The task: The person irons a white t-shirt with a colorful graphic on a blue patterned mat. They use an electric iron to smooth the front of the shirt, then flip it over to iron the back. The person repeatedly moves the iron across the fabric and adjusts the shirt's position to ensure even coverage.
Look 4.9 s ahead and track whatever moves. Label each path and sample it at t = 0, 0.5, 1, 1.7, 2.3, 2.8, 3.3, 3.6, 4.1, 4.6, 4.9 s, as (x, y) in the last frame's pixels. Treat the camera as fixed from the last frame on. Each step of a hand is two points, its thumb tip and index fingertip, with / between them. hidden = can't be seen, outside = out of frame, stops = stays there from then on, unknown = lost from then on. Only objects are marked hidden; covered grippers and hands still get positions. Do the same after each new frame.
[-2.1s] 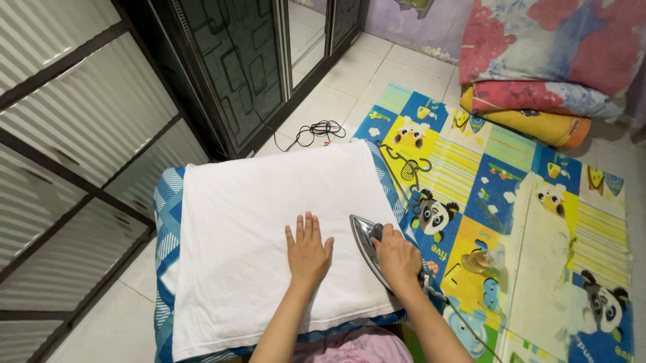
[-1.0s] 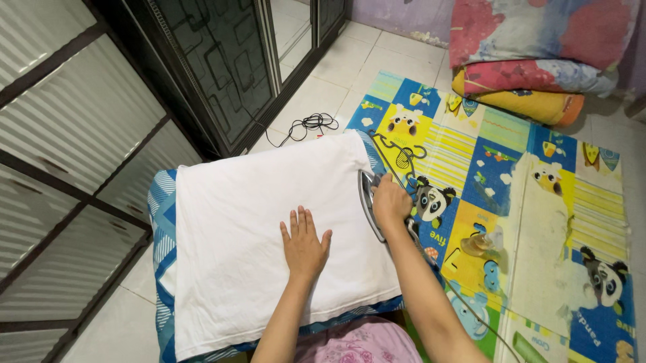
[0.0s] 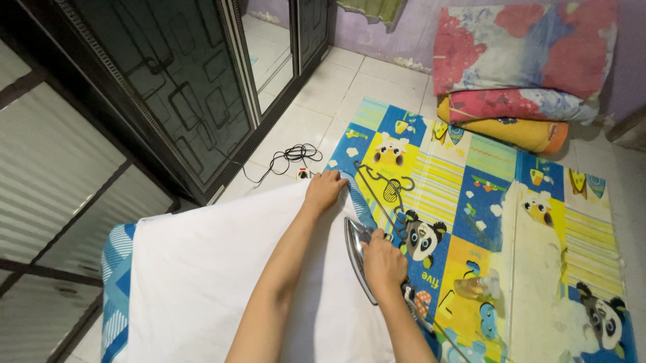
electric iron: (365, 256) (365, 256) (347, 222) (354, 250) (349, 250) (327, 209) (331, 269) (312, 232) (324, 248) (338, 205) (336, 204)
white t-shirt: (252, 282) (242, 276) (240, 278) (246, 303) stops
left hand: (338, 187)/(346, 182) (341, 171)/(341, 169) (322, 208)/(316, 198) (321, 222)/(306, 201) (303, 237)/(287, 217) (294, 249)/(277, 229) (258, 252)/(238, 232) (257, 253)/(236, 235) (257, 253)/(233, 235) (318, 235)/(303, 213) (320, 233)/(306, 211)
right hand: (362, 243)/(379, 242) (360, 246)/(377, 246) (345, 205)/(358, 205) (350, 232)/(365, 230) (344, 233)/(359, 226) (323, 194)/(336, 188) (320, 262)/(335, 248) (302, 226)/(316, 213) (314, 237)/(328, 225) (331, 192)/(346, 184) (330, 189)/(345, 182)

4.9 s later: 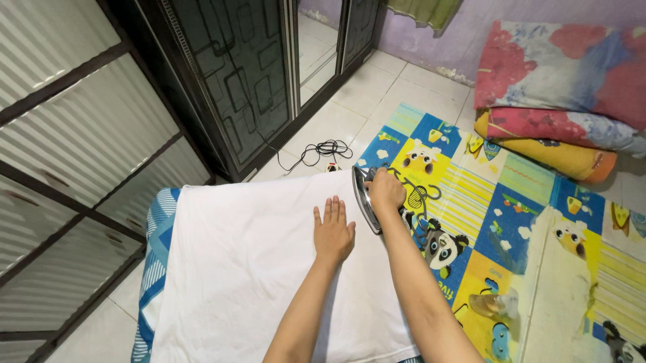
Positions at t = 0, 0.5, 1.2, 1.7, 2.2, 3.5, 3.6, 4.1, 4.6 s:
electric iron: (369, 199) (369, 199) (375, 235) (381, 289) (341, 203) (240, 214) (231, 210) (250, 225) (211, 215)
white t-shirt: (277, 270) (277, 270) (277, 270) (277, 270) (277, 270) (294, 262) (294, 261) (292, 254) (291, 253)
left hand: (352, 224)/(340, 201) (352, 225)/(340, 202) (320, 262)/(309, 237) (282, 251)/(265, 228) (218, 227)/(192, 218) (185, 197)/(186, 205) (184, 200)/(186, 209) (178, 207)/(182, 217) (181, 238)/(183, 252)
right hand: (366, 184)/(381, 179) (366, 184)/(381, 180) (372, 232)/(387, 213) (375, 279)/(387, 266) (330, 196)/(342, 184) (223, 214)/(236, 197) (215, 209)/(227, 193) (233, 225)/(246, 209) (191, 208)/(203, 195)

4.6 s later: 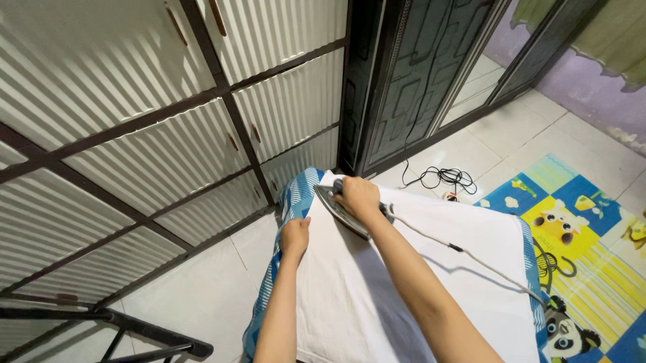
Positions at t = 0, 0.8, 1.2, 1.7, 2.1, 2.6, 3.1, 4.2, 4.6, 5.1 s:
electric iron: (347, 209) (338, 217) (346, 249) (350, 262) (329, 243) (343, 271) (378, 256) (365, 315) (315, 284) (330, 305)
white t-shirt: (416, 277) (418, 277) (413, 278) (415, 279) (413, 278) (414, 281) (414, 288) stops
left hand: (309, 217)/(304, 229) (306, 233)/(302, 241) (305, 240)/(299, 251) (300, 245)/(296, 257) (295, 257)/(292, 270) (293, 257)/(290, 267) (294, 260)/(286, 267) (282, 292)/(277, 307) (282, 293)/(274, 311) (282, 297)/(272, 313)
right hand: (333, 196)/(347, 189) (325, 207)/(338, 199) (332, 241)/(345, 231) (335, 254)/(348, 245) (314, 233)/(326, 225) (324, 264)/(340, 254) (360, 248)/(377, 237) (343, 309)/(360, 296) (298, 280)/(311, 266) (310, 303)/(326, 290)

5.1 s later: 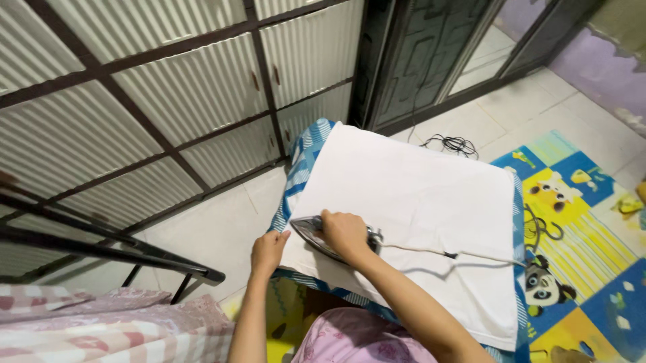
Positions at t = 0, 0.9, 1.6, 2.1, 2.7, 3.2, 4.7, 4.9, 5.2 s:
electric iron: (331, 236) (429, 238) (429, 264) (425, 255) (471, 255) (481, 265) (470, 259) (478, 214) (484, 194)
white t-shirt: (406, 224) (394, 231) stops
left hand: (288, 232)/(279, 246) (356, 221)/(352, 202) (356, 222)/(349, 200) (334, 215)/(329, 198) (344, 218)/(336, 199) (414, 250)/(403, 220) (414, 221)/(400, 194) (416, 208)/(402, 181) (413, 195)/(399, 170)
right hand: (314, 233)/(329, 224) (415, 234)/(426, 221) (417, 263)/(431, 252) (412, 252)/(428, 242) (459, 242)/(481, 239) (476, 251)/(500, 255) (464, 244)/(486, 248) (475, 200)/(495, 202) (480, 178)/(499, 181)

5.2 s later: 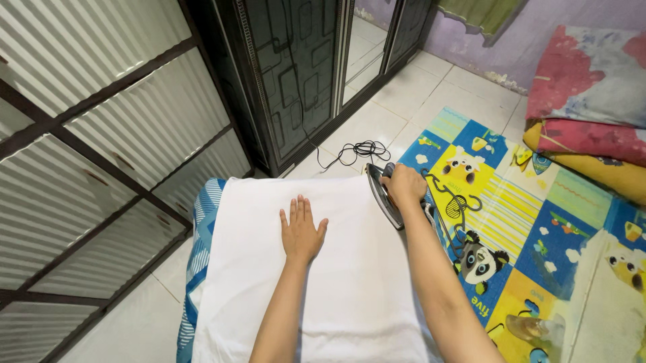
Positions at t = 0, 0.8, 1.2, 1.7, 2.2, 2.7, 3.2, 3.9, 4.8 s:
electric iron: (389, 195) (338, 196) (391, 192) (354, 190) (283, 189) (280, 199) (257, 190) (254, 195) (260, 227)
white t-shirt: (317, 272) (317, 272) (317, 272) (317, 272) (317, 272) (330, 241) (331, 238) (329, 243) (318, 245)
left hand: (325, 220)/(304, 199) (308, 203)/(294, 184) (289, 191)/(278, 177) (247, 179)/(244, 184) (231, 180)/(225, 182) (228, 177)/(228, 183) (230, 201)/(228, 209) (231, 211)/(229, 218) (222, 231)/(222, 247)
right hand: (380, 181)/(397, 177) (326, 188)/(341, 180) (381, 180)/(399, 175) (340, 185)/(352, 173) (267, 186)/(279, 173) (265, 195)/(276, 183) (243, 183)/(255, 172) (239, 189)/(249, 178) (242, 222)/(253, 210)

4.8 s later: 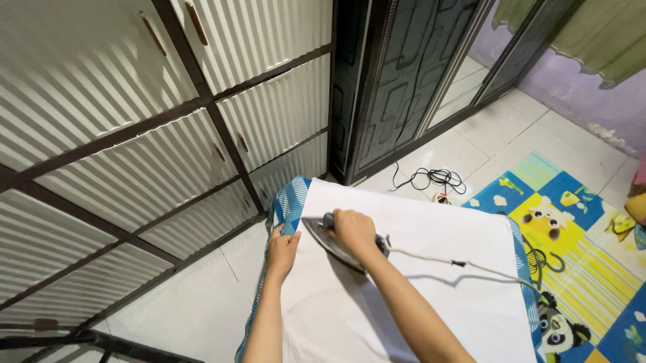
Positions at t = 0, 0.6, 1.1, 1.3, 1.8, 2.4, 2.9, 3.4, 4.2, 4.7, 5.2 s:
electric iron: (341, 241) (366, 232) (478, 264) (483, 289) (492, 288) (496, 329) (503, 260) (499, 253) (488, 285) (424, 284) (407, 272)
white t-shirt: (402, 277) (399, 306) (399, 306) (399, 306) (399, 306) (399, 306) (399, 306) (399, 306) (399, 306) (399, 306) (402, 298)
left hand: (299, 233)/(294, 248) (298, 235)/(290, 240) (382, 255)/(369, 232) (413, 275)/(393, 245) (409, 277)/(390, 249) (425, 290)/(407, 259) (487, 291)/(478, 261) (487, 289)/(477, 258) (410, 317)/(400, 285) (311, 253)/(289, 243) (292, 232)/(288, 238)
right hand: (325, 231)/(338, 222) (354, 222)/(368, 214) (473, 248)/(494, 250) (478, 273)/(498, 274) (487, 272)/(509, 275) (489, 312)/(513, 316) (498, 245)/(521, 246) (493, 239)/(514, 238) (470, 275)/(488, 266) (413, 283)/(424, 268) (395, 271)/(406, 259)

